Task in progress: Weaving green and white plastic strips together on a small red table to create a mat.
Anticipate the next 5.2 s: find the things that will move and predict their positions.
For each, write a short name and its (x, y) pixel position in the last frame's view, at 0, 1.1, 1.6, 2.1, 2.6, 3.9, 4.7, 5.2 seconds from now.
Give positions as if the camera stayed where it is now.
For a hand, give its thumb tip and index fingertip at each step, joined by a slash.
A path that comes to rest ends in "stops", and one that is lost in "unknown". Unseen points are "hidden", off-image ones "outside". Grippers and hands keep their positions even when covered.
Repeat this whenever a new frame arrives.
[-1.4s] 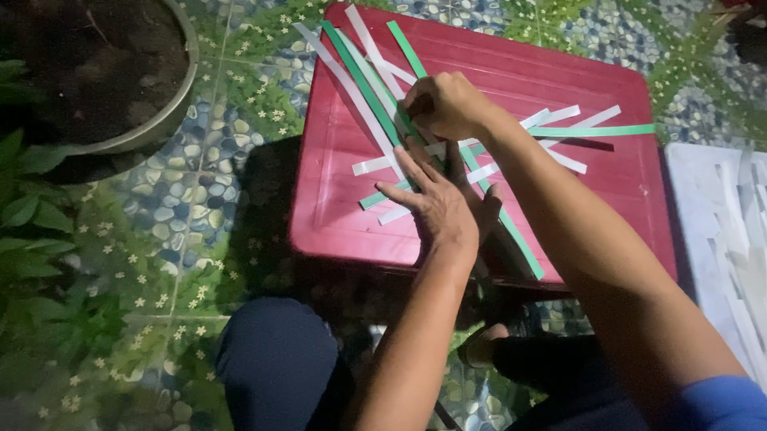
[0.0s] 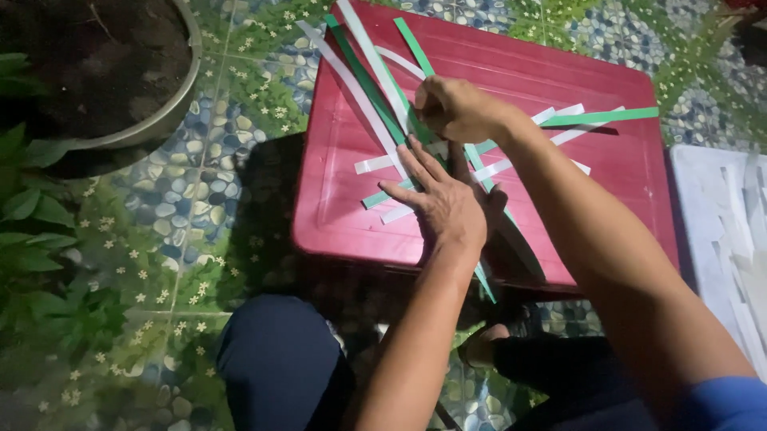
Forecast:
green plastic strip: (545, 122) (542, 116) (539, 117) (542, 121) (541, 120) (552, 126) (524, 106) (526, 121)
left hand: (467, 194)/(431, 170) (499, 182)/(447, 137) (500, 182)/(433, 147) (444, 197)/(440, 149) (487, 183)/(442, 138) (484, 184)/(452, 130) (477, 183)/(433, 156) (471, 191)/(441, 173)
right hand: (434, 123)/(422, 109) (435, 133)/(422, 132) (430, 127)/(428, 121) (425, 131)/(423, 121) (430, 117)/(425, 114) (423, 119)/(432, 130) (426, 122)/(422, 108) (423, 113)/(420, 113)

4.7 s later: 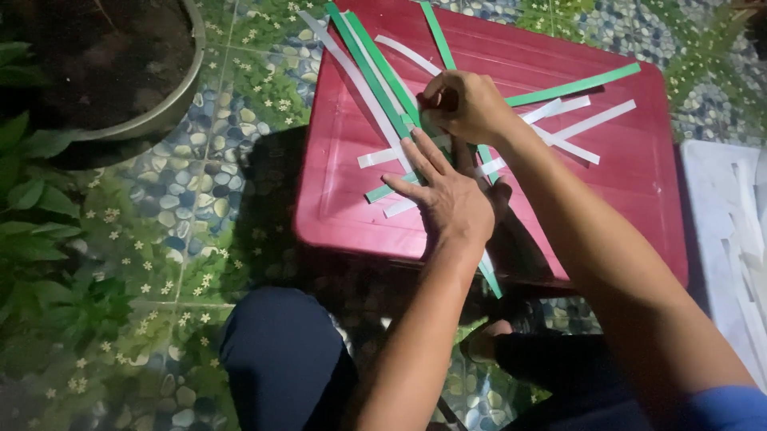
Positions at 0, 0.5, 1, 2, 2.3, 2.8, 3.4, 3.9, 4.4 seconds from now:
green plastic strip: (530, 98) (532, 114) (530, 112) (519, 104) (517, 103) stops
left hand: (480, 177)/(436, 149) (474, 185)/(444, 167) (492, 178)/(446, 153) (506, 179)/(456, 142) (507, 175)/(453, 133) (507, 174)/(451, 132) (498, 182)/(453, 144) (494, 174)/(457, 148) (503, 178)/(451, 124)
right hand: (429, 114)/(425, 100) (426, 105)/(423, 105) (437, 119)/(437, 101) (417, 115)/(410, 124) (419, 117)/(408, 119) (417, 115)/(416, 121) (404, 129)/(399, 112) (395, 131)/(402, 114) (496, 104)/(483, 86)

